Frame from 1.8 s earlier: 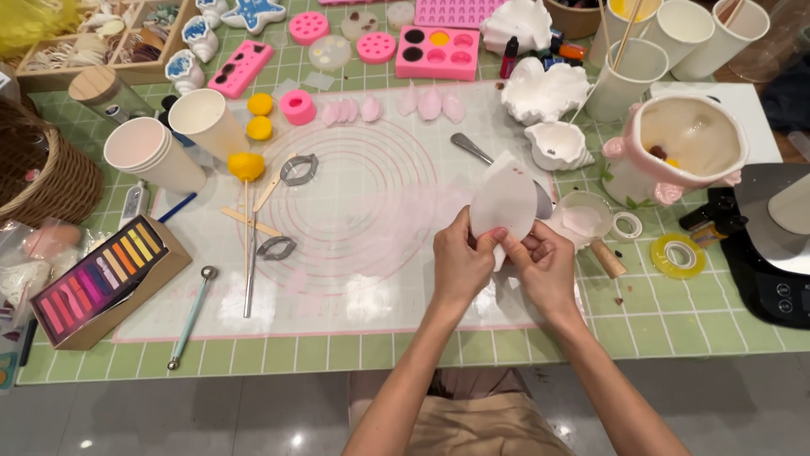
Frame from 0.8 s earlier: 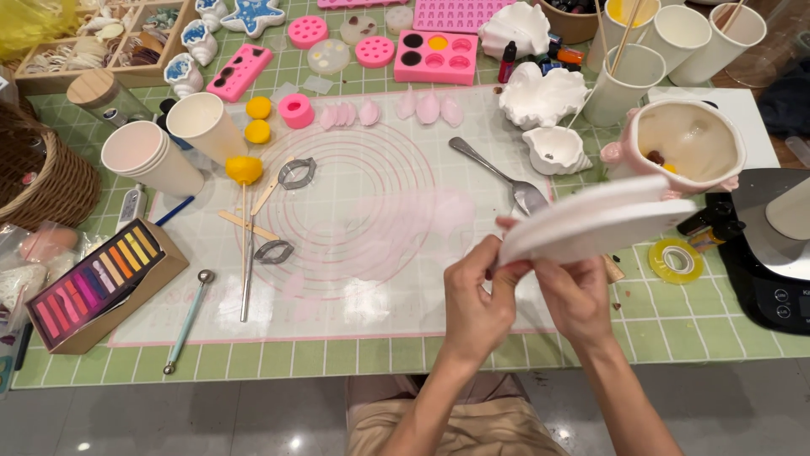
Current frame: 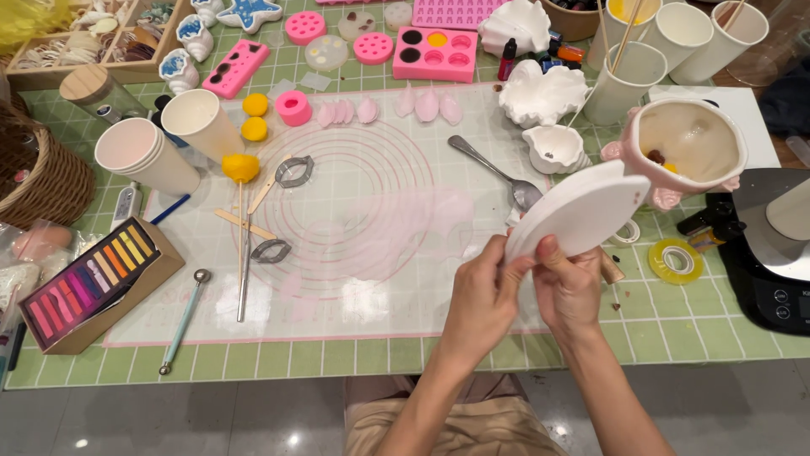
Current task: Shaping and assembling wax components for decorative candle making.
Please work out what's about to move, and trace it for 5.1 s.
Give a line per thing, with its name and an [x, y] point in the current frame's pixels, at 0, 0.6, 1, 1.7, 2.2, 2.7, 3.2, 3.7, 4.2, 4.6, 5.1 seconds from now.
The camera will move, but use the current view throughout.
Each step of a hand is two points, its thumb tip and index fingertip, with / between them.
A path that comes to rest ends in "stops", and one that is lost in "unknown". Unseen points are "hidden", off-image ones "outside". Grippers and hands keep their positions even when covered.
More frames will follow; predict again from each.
white leaf-shaped veiner mold half with reddish specks: [582, 219] [535, 223] [537, 236] [520, 241] [521, 243] [525, 234] [529, 237] [548, 254] [526, 267] [514, 289] [499, 232]
plain white leaf-shaped veiner mold half: [567, 198] [517, 200] [516, 213] [492, 218] [494, 218] [499, 208] [499, 218] [512, 238] [514, 254] [515, 267] [517, 283]
left hand: [527, 255]/[517, 254] [495, 262]/[503, 266] [505, 266]/[507, 251] [506, 262]/[514, 267] [497, 258]/[507, 256] [498, 252]/[501, 266] [511, 267]/[504, 263] [532, 288]/[520, 265] [534, 321]/[491, 290] [528, 330]/[503, 301] [491, 254]/[484, 248]
right hand: [549, 237]/[540, 218] [526, 235]/[509, 221] [522, 238]/[515, 233] [516, 244]/[503, 238] [510, 247]/[505, 238] [508, 255]/[503, 250] [518, 256]/[510, 250] [547, 255]/[530, 251] [533, 271]/[519, 272] [544, 286]/[522, 290] [529, 356]/[552, 278]

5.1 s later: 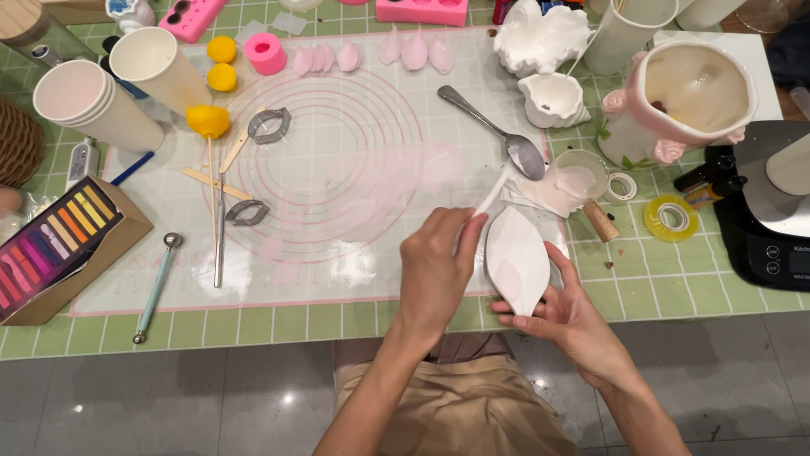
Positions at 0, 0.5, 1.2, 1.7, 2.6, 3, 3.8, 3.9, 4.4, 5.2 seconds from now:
white leaf-shaped veiner mold half with reddish specks: [492, 195] [495, 229] [495, 227] [495, 227] [495, 227] [495, 227] [449, 223] [454, 223] [470, 246] [458, 273]
plain white leaf-shaped veiner mold half: [518, 260] [538, 263] [521, 268] stops
thin pale pink wax petal: [509, 277] [522, 286] [495, 255] [518, 289] [539, 304] [514, 306] [568, 276] [564, 278] [607, 271] [561, 270]
left hand: [481, 219]/[473, 213] [493, 302]/[527, 265] [484, 250]/[494, 247] [512, 281]/[516, 259] [509, 301]/[519, 289] [490, 304]/[518, 290] [422, 238]/[438, 237] [421, 240]/[439, 240] [435, 262]/[454, 260] [443, 307]/[428, 271]
right hand: [517, 322]/[543, 242] [530, 320]/[549, 250] [550, 304]/[558, 262] [549, 280]/[534, 271] [599, 261]/[544, 273] [533, 302]/[510, 286] [578, 278]/[562, 263] [577, 277]/[559, 263] [623, 266]/[606, 256] [582, 260]/[552, 241]

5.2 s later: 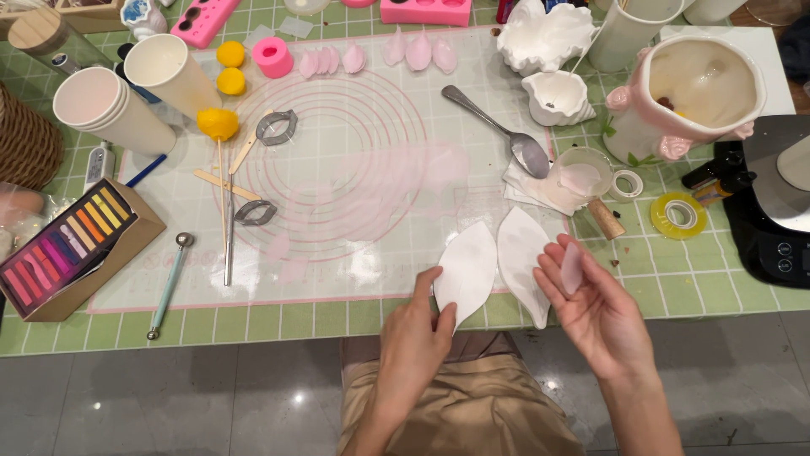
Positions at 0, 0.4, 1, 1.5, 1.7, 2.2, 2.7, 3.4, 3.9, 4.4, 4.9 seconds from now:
plain white leaf-shaped veiner mold half: [523, 262] [523, 262] [523, 262] [523, 262] [523, 262] [523, 262] [539, 269] [548, 265] [429, 286] [441, 284] [556, 264]
thin pale pink wax petal: [571, 269] [519, 272] [499, 268] [562, 245] [599, 177] hidden hidden hidden hidden hidden hidden
thin pale pink wax petal: hidden hidden hidden hidden hidden hidden hidden hidden hidden [373, 243] [531, 265]
left hand: [451, 306]/[436, 269] [481, 277]/[480, 271] [488, 267]/[486, 270] [518, 251]/[516, 247] [438, 243]/[439, 240] [303, 268]/[290, 249] [299, 260]/[293, 246] [289, 243]/[285, 223] [286, 260]/[274, 234] [366, 256]/[360, 226] [525, 254]/[536, 238]
right hand: [592, 258]/[561, 239] [563, 254]/[509, 243] [571, 282]/[551, 266] [581, 256]/[578, 241] [622, 187]/[625, 178] [537, 216]/[535, 204] [545, 291]/[578, 247] [563, 279]/[594, 232] [444, 303]/[445, 258] [452, 300]/[463, 258] [574, 275]/[583, 237]

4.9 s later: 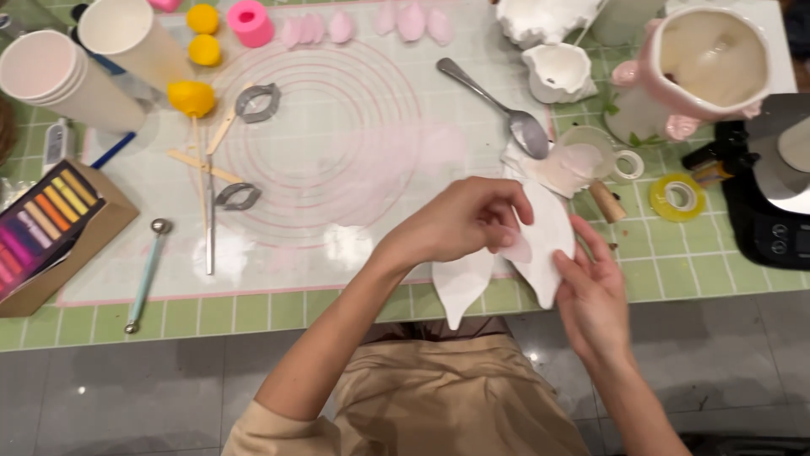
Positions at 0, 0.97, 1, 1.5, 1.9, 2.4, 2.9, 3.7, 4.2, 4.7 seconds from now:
white leaf-shaped veiner mold half with reddish specks: [462, 276] [462, 276] [462, 276] [462, 276] [462, 276] [475, 252] [529, 181] [531, 229] [533, 225] [541, 225]
plain white leaf-shaped veiner mold half: [543, 243] [527, 250] [527, 250] [527, 250] [527, 250] [527, 250] [527, 250] hidden hidden hidden
thin pale pink wax petal: [516, 248] [538, 269] [537, 269] [535, 262] [542, 258] [539, 254] hidden hidden hidden hidden
left hand: [511, 236]/[522, 220] [540, 260]/[561, 233] [540, 261]/[561, 233] [530, 259]/[548, 226] [482, 230]/[465, 188] [479, 241]/[472, 186] [536, 173]/[516, 131] [521, 195]/[533, 167] [519, 193]/[525, 163] [540, 228]/[524, 198]
right hand: [561, 256]/[571, 217] [561, 284]/[560, 261] [558, 285]/[557, 262] [542, 282]/[548, 251] [539, 279]/[540, 240] [540, 276]/[539, 237] [528, 275]/[543, 230] [543, 273]/[532, 294] [542, 261]/[567, 300] [546, 255]/[587, 276]

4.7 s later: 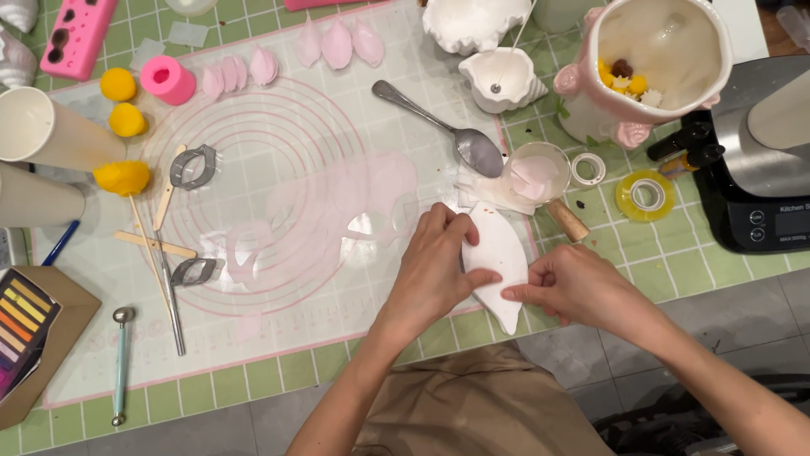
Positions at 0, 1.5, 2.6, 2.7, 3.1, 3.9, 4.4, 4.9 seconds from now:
white leaf-shaped veiner mold half with reddish specks: [495, 263] [500, 262] [497, 261] [500, 260] [505, 262] [455, 233] [445, 247] [463, 236]
left hand: [492, 271]/[470, 242] [495, 313]/[484, 302] [462, 267]/[455, 242] [479, 270]/[456, 237] [491, 295]/[469, 223] [450, 305]/[445, 284] [439, 307]/[435, 311] [451, 307]/[432, 317]
right hand: [504, 294]/[551, 310] [511, 305]/[543, 318] [509, 306]/[544, 318] [510, 305]/[544, 317] [512, 312]/[547, 323] [468, 293]/[459, 283] [457, 302]/[442, 287] [465, 281]/[450, 265]

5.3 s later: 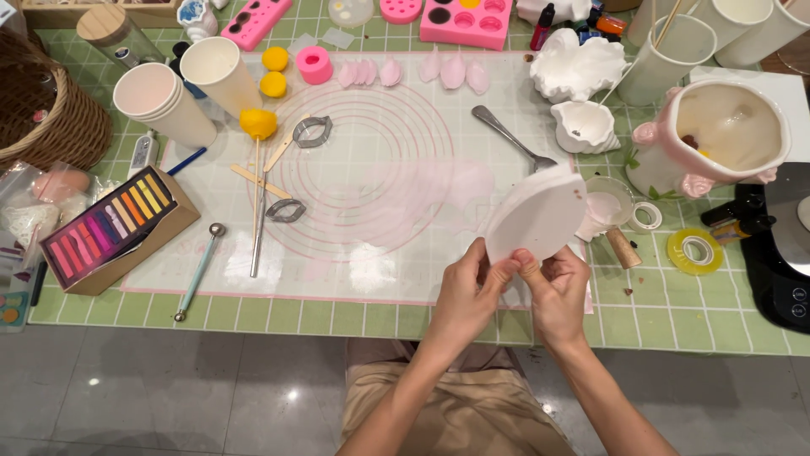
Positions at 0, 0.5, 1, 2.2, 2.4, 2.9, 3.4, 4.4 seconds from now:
plain white leaf-shaped veiner mold half: [524, 200] hidden hidden hidden [514, 223] [524, 208] hidden hidden
left hand: [519, 260]/[501, 267] [511, 258]/[496, 266] [500, 256]/[500, 252] [503, 257]/[506, 242] [506, 262]/[502, 240] [522, 268]/[518, 258] [517, 256]/[515, 253] [519, 234]/[518, 229]
right hand: [518, 253]/[518, 247] [521, 249]/[503, 229] [511, 238]/[502, 233] [521, 237]/[506, 232] [525, 236]/[504, 234] [529, 233]/[516, 232] [532, 232]/[513, 229] [525, 257]/[507, 252]

